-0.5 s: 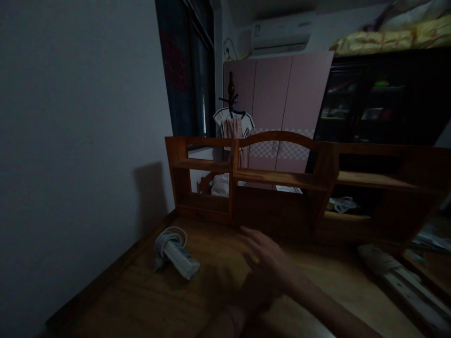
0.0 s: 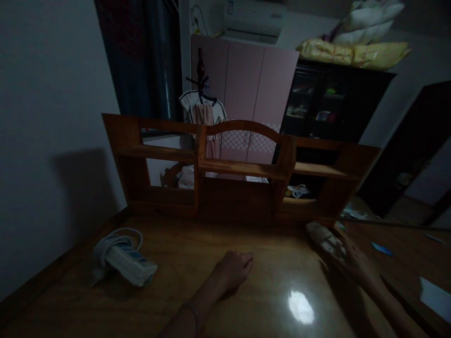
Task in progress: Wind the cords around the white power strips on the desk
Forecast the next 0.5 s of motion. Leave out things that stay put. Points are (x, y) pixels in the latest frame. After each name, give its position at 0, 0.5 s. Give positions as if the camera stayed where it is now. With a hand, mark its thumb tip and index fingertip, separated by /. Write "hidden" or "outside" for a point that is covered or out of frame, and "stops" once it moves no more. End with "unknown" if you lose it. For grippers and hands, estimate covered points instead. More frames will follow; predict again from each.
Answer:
left hand: (250, 262)/(249, 267) (253, 273)/(250, 277)

